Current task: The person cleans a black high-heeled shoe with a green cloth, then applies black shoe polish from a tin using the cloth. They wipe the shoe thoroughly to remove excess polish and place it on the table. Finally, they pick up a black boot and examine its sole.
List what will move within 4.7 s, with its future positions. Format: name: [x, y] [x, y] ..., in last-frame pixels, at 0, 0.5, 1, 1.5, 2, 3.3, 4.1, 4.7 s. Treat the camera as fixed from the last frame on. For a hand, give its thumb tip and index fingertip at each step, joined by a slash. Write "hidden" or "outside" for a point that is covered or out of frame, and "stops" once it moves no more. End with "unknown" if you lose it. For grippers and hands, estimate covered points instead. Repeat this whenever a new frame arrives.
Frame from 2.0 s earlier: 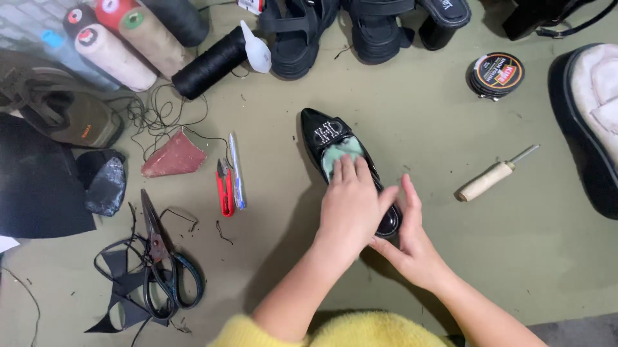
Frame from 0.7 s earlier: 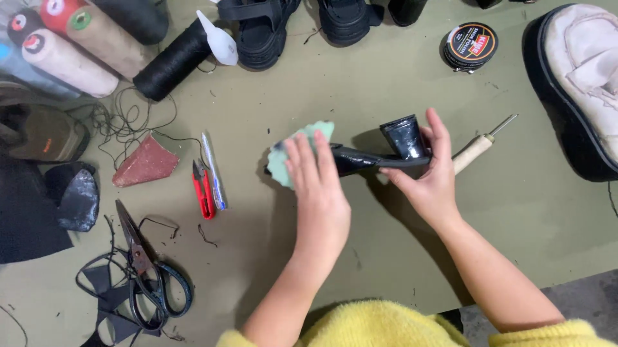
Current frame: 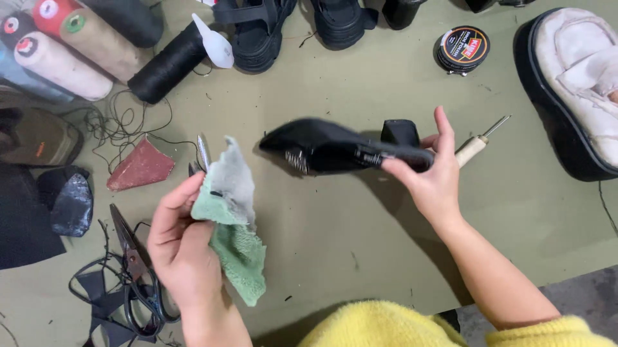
black patent high-heeled mule: [343, 149] [340, 131] [328, 143] [335, 148] [340, 147] [344, 154] [328, 136] [332, 139]
green cloth: [230, 217] [264, 215] [360, 176] [306, 159] [310, 159] [300, 107] [358, 139] [368, 157]
left hand: [213, 218]/[195, 179] [258, 215]/[252, 184] [376, 210]/[363, 167] [394, 130]/[337, 132] [392, 124]/[340, 132] [312, 139]/[289, 120] [414, 169]/[380, 158] [406, 224]/[400, 167]
right hand: [387, 161]/[440, 110] [390, 165]/[402, 112] [369, 219]/[392, 183] [360, 215]/[385, 179] [362, 212]/[386, 179] [364, 215]/[390, 176] [368, 214]/[388, 191] [370, 214]/[395, 186]

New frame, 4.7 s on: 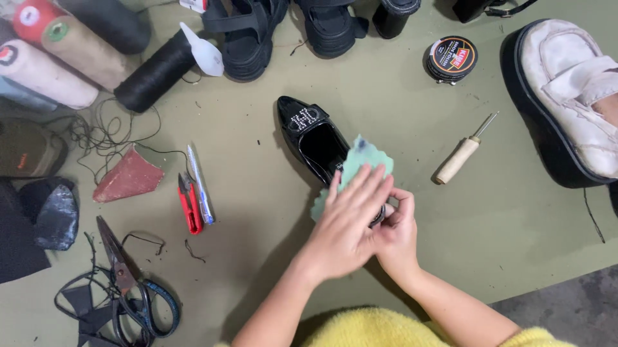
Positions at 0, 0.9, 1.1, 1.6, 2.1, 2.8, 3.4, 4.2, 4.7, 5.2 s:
black patent high-heeled mule: [323, 147] [322, 152] [326, 150] [327, 147] [329, 159] [329, 155] [349, 217] [328, 179] stops
green cloth: [359, 169] [366, 185] [373, 192] [394, 197] [248, 219] [253, 215] [272, 196] [277, 171] [279, 181] [277, 191]
round shoe polish tin base: [449, 64] [449, 64] [449, 64] [449, 64] [449, 64] [449, 64] [449, 64] [449, 64] [440, 62] [407, 94]
Kiwi shoe polish tin lid: [452, 56] [452, 56] [452, 56] [452, 56] [452, 56] [452, 56] [452, 56] [452, 56] [443, 54] [414, 91]
left hand: [397, 236]/[391, 178] [400, 267]/[382, 189] [404, 246]/[395, 191] [416, 210]/[388, 192] [213, 172]/[229, 198] [218, 173]/[235, 173] [245, 183]/[284, 144] [285, 185]/[279, 164] [284, 181]/[273, 177] [275, 179]/[263, 176]
right hand: [362, 222]/[386, 194] [357, 221]/[367, 206] [364, 224]/[375, 209] [367, 218]/[376, 229] [347, 223]/[368, 192] [358, 208]/[383, 160] [388, 288]/[392, 215] [405, 179]/[432, 134] [416, 74]/[480, 27] [399, 102]/[436, 65]

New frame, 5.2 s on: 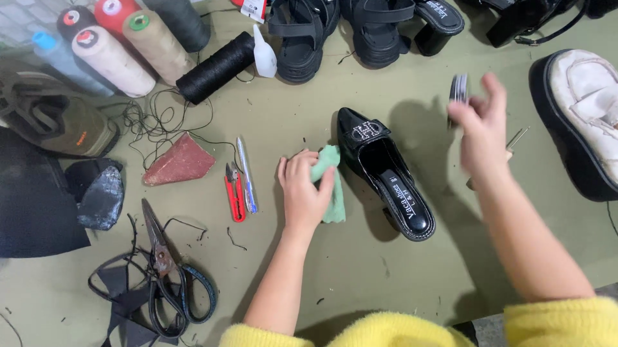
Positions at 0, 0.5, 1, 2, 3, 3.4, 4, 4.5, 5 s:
green cloth: [330, 181] [287, 160] [318, 192] [301, 200] [278, 184] [283, 201] [320, 212] [423, 199] [405, 239]
round shoe polish tin base: [456, 100] [354, 235] [424, 176] [398, 163] stops
Kiwi shoe polish tin lid: [463, 98] [366, 231] [432, 173] [402, 161] [437, 129] stops
left hand: [329, 170]/[318, 166] [263, 151]/[265, 154] [317, 171]/[331, 164] [303, 173]/[304, 170] [261, 177]/[263, 152] [256, 169]/[268, 163] [312, 180]/[331, 175] [410, 254]/[410, 226] [397, 205]/[408, 187]
right hand: [453, 106]/[485, 76] [354, 266]/[362, 195] [419, 200]/[445, 152] [382, 189]/[405, 142] [369, 186]/[361, 174] [333, 211]/[331, 182] [382, 193]/[383, 184] [442, 216]/[443, 211] [427, 179]/[428, 167]

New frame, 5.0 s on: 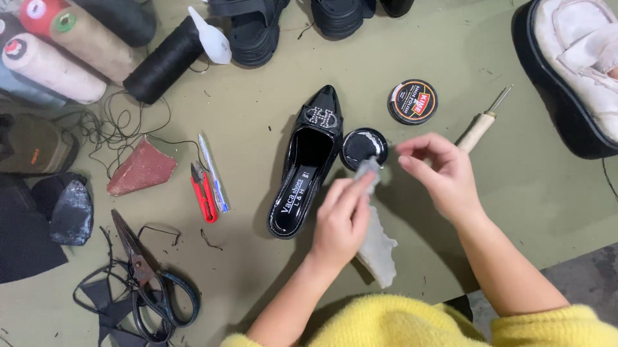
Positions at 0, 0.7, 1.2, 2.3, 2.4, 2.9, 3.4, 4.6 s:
black patent high-heeled mule: [307, 162] [307, 162] [307, 162] [340, 175] [348, 178] [365, 174] [372, 176] [363, 161]
green cloth: [373, 231] [374, 227] [373, 213] [259, 221] [283, 215] [354, 205] [367, 155] [375, 184]
round shoe polish tin base: [365, 149] [364, 148] [372, 138] [388, 125] stops
left hand: [363, 195]/[372, 174] [367, 178]/[364, 149] [363, 178]/[378, 151] [241, 208]/[247, 178] [272, 211]/[287, 181] [347, 221]/[368, 194] [363, 180]/[382, 146] [375, 211]/[394, 177]
right hand: [396, 161]/[397, 148] [370, 181]/[376, 133] [379, 166]/[394, 122] [350, 158]/[345, 156] [358, 160]/[355, 160] [376, 152]/[368, 152] [372, 146]/[366, 143] [378, 146]/[368, 148]

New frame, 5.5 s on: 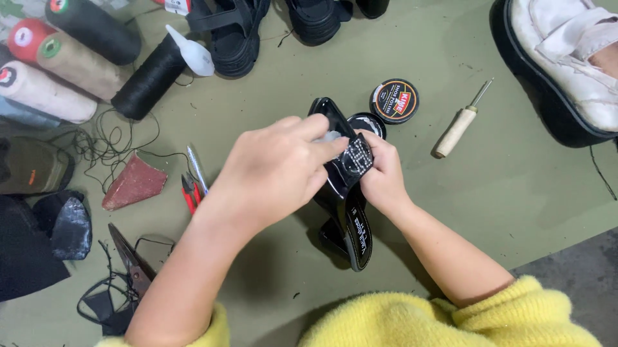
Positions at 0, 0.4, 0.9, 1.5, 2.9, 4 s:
black patent high-heeled mule: [346, 181] [342, 175] [355, 178] [350, 160] [347, 174] [349, 177]
green cloth: [330, 140] [339, 205] [319, 159] [267, 210] [328, 170] [340, 215]
left hand: [315, 165]/[340, 142] [322, 232]/[351, 201] [309, 185]/[337, 161] [335, 203]/[363, 178] [327, 189]/[342, 156] [322, 227]/[362, 208]
right hand: [352, 151]/[339, 143] [355, 150]/[350, 152] [347, 156]/[353, 157] [350, 151]/[352, 150] [353, 149]/[347, 149] [353, 151]/[348, 154]

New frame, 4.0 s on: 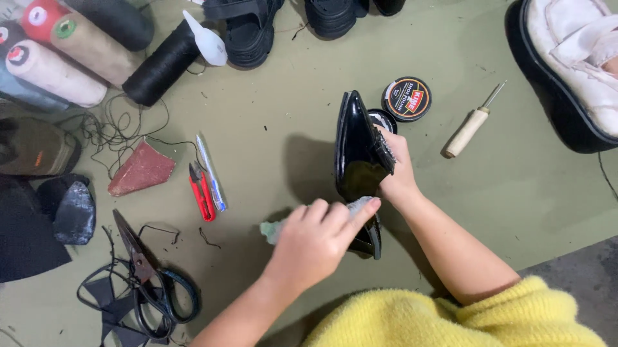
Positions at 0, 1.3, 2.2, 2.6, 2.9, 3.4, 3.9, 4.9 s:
black patent high-heeled mule: [360, 172] [353, 171] [353, 185] [406, 201] [410, 200] [408, 198] [411, 197] [389, 188]
green cloth: [352, 207] [328, 142] [309, 268] [312, 223] [308, 178] [310, 169] [343, 162] [327, 163]
left hand: [334, 219]/[376, 200] [332, 179]/[337, 126] [334, 226]/[323, 228] [311, 168]/[319, 151] [375, 136]/[379, 127] [382, 138]/[383, 129] [333, 108]/[351, 99] [316, 113]/[327, 100]
right hand: [366, 145]/[361, 148] [371, 151]/[354, 132] [419, 133]/[366, 126] [496, 148]/[434, 137] [496, 150]/[435, 137] [495, 147]/[432, 136] [496, 144]/[433, 132] [475, 117]/[385, 123]

